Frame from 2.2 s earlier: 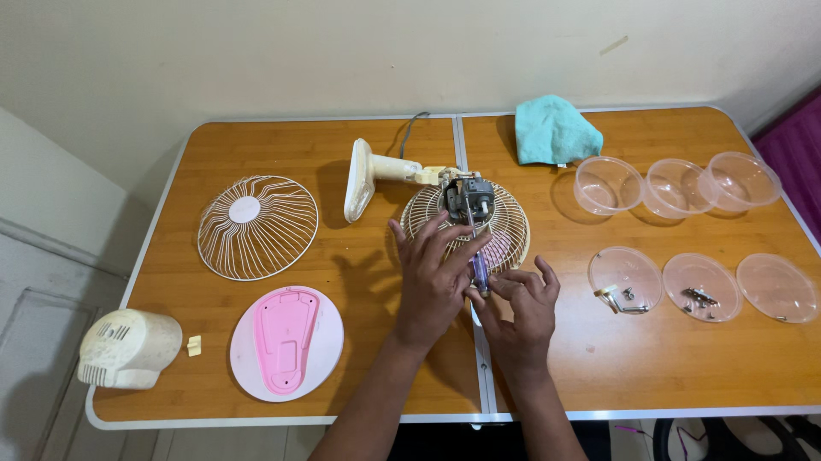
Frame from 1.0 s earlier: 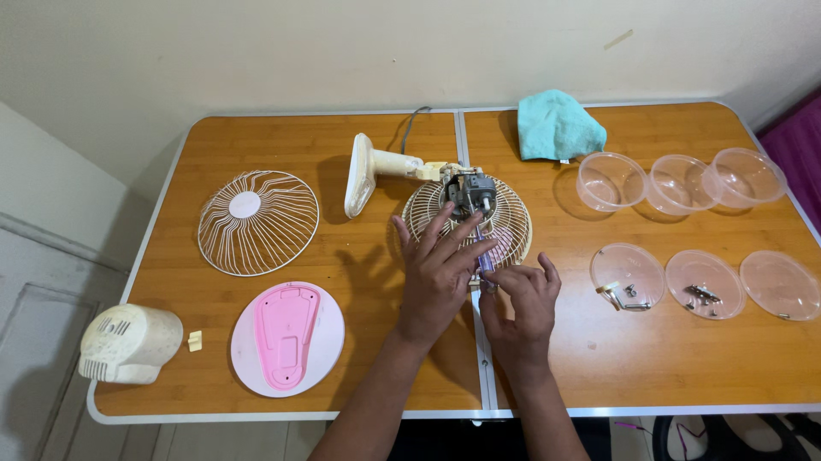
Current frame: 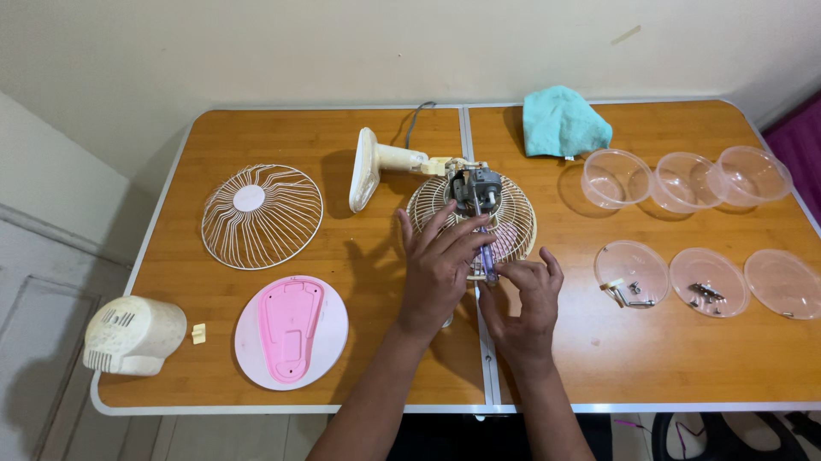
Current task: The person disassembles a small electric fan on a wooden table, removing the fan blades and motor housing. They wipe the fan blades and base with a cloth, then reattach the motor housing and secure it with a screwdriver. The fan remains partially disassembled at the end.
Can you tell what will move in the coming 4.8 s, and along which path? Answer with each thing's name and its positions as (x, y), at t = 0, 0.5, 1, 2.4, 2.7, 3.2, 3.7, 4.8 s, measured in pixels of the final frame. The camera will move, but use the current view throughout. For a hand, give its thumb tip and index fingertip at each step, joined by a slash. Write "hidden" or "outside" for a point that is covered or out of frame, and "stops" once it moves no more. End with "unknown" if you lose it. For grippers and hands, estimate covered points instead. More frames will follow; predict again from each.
purple-handled tester screwdriver: (485, 243) (482, 244) (484, 242) (484, 248) (484, 243) (483, 246) (485, 245) (708, 321)
left hand: (476, 250)/(494, 236) (475, 253)/(497, 235) (479, 259)/(501, 228) (473, 265)/(501, 236) (472, 266)/(503, 235) (481, 265)/(503, 231) (482, 272)/(511, 229) (681, 341)/(706, 295)
right hand: (482, 285)/(498, 269) (477, 289)/(497, 270) (485, 284)/(493, 269) (483, 285)/(499, 275) (482, 286)/(497, 275) (482, 284)/(497, 273) (479, 282)/(501, 266) (721, 360)/(746, 355)

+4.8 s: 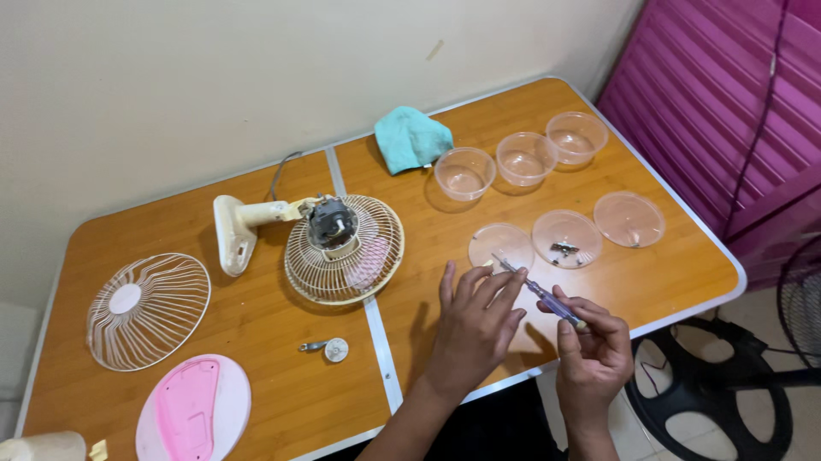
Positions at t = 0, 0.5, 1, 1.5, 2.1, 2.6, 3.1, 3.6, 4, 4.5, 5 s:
purple-handled tester screwdriver: (539, 292) (674, 291) (686, 282) (683, 280) (684, 280) (667, 277) (564, 292) (513, 299) (505, 314) (482, 331) (473, 335)
small metal screw: (636, 239) (636, 239) (636, 239) (636, 239) (653, 245) (622, 234) (532, 285) (446, 333) (436, 330) (423, 327) (415, 330)
left hand: (523, 317)/(524, 272) (657, 330)/(663, 272) (674, 317)/(676, 267) (669, 313)/(672, 263) (669, 312)/(671, 265) (619, 278)/(621, 240) (498, 282)/(481, 247) (442, 328)/(443, 307) (452, 339)/(449, 334) (422, 329)/(420, 323) (414, 331)/(416, 327)
right hand: (562, 322)/(577, 311) (686, 321)/(710, 319) (698, 310)/(717, 307) (697, 305)/(716, 302) (698, 306)/(717, 303) (689, 304)/(708, 301) (598, 316)/(609, 312) (544, 316)/(554, 310) (537, 327)/(545, 316) (516, 338)/(524, 327) (506, 341)/(514, 330)

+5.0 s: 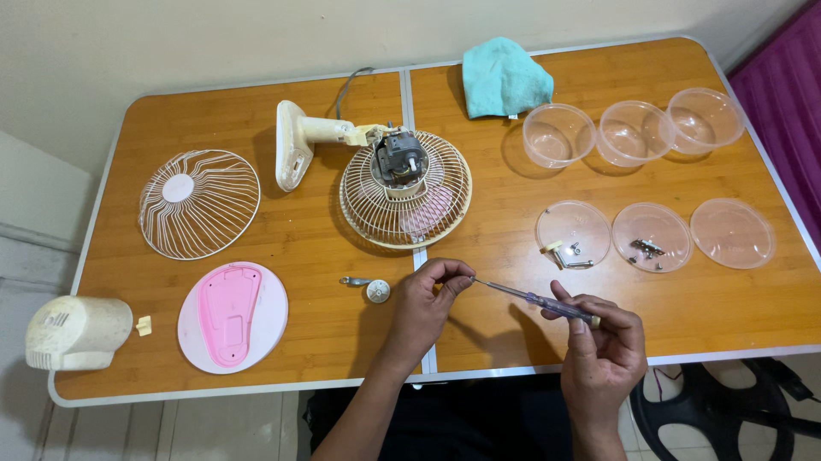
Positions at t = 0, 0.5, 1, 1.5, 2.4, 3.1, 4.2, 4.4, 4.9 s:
purple-handled tester screwdriver: (538, 300) (530, 298) (521, 299) (516, 298) (480, 282) (460, 232) (449, 208) stops
small metal screw: (473, 278) (466, 275) (459, 277) (455, 276) (443, 235) hidden hidden hidden hidden
left hand: (472, 279)/(473, 275) (465, 278)/(466, 272) (458, 277)/(460, 270) (452, 278)/(456, 271) (440, 237)/(446, 227) (443, 209)/(436, 171) (440, 188)/(435, 155) stops
right hand: (573, 314)/(587, 306) (567, 314)/(578, 304) (559, 314)/(570, 304) (553, 314)/(564, 304) (497, 321)/(508, 312) (468, 275)/(476, 263) (462, 256)/(468, 242) stops

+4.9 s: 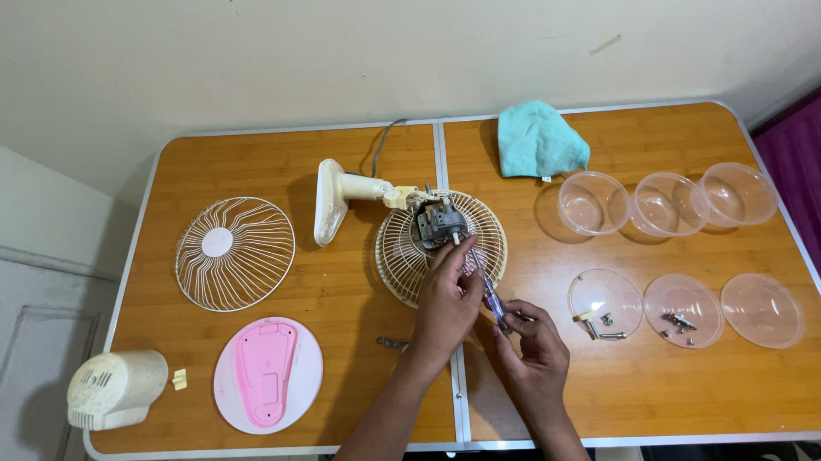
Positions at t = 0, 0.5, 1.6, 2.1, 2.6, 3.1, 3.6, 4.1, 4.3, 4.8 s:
right hand: (497, 332)/(504, 321) (495, 334)/(503, 321) (496, 329)/(503, 322) (493, 326)/(501, 319) (486, 329)/(496, 317) (470, 337)/(488, 311) stops

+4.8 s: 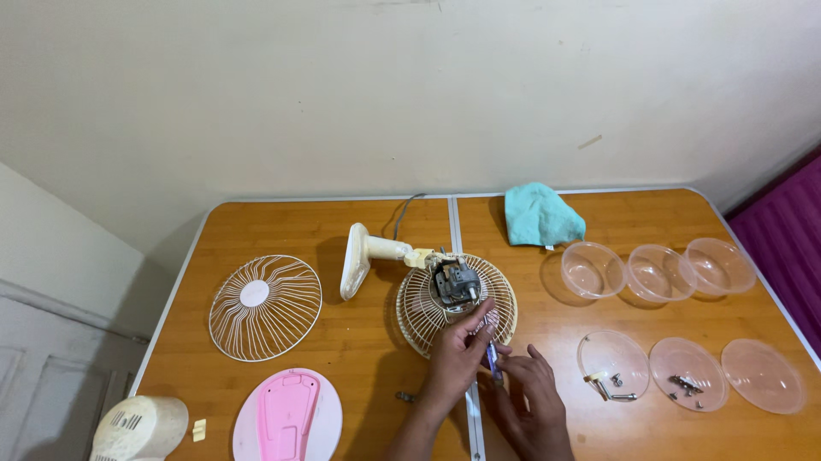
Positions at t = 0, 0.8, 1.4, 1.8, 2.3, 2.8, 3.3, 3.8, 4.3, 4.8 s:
left hand: (494, 328)/(493, 298) (488, 337)/(497, 304) (490, 338)/(496, 302) (492, 340)/(498, 302) (491, 340)/(496, 303) (494, 342)/(500, 306) (493, 341)/(498, 305) (492, 339)/(498, 303) (489, 346)/(499, 325) (483, 348)/(497, 324)
right hand: (489, 385)/(501, 365) (491, 381)/(508, 357) (489, 370)/(508, 356) (492, 372)/(507, 354) (494, 372)/(510, 352) (502, 372)/(513, 363) (500, 372)/(515, 361) (496, 371)/(508, 360) (494, 372)/(509, 358) (489, 377)/(505, 362)

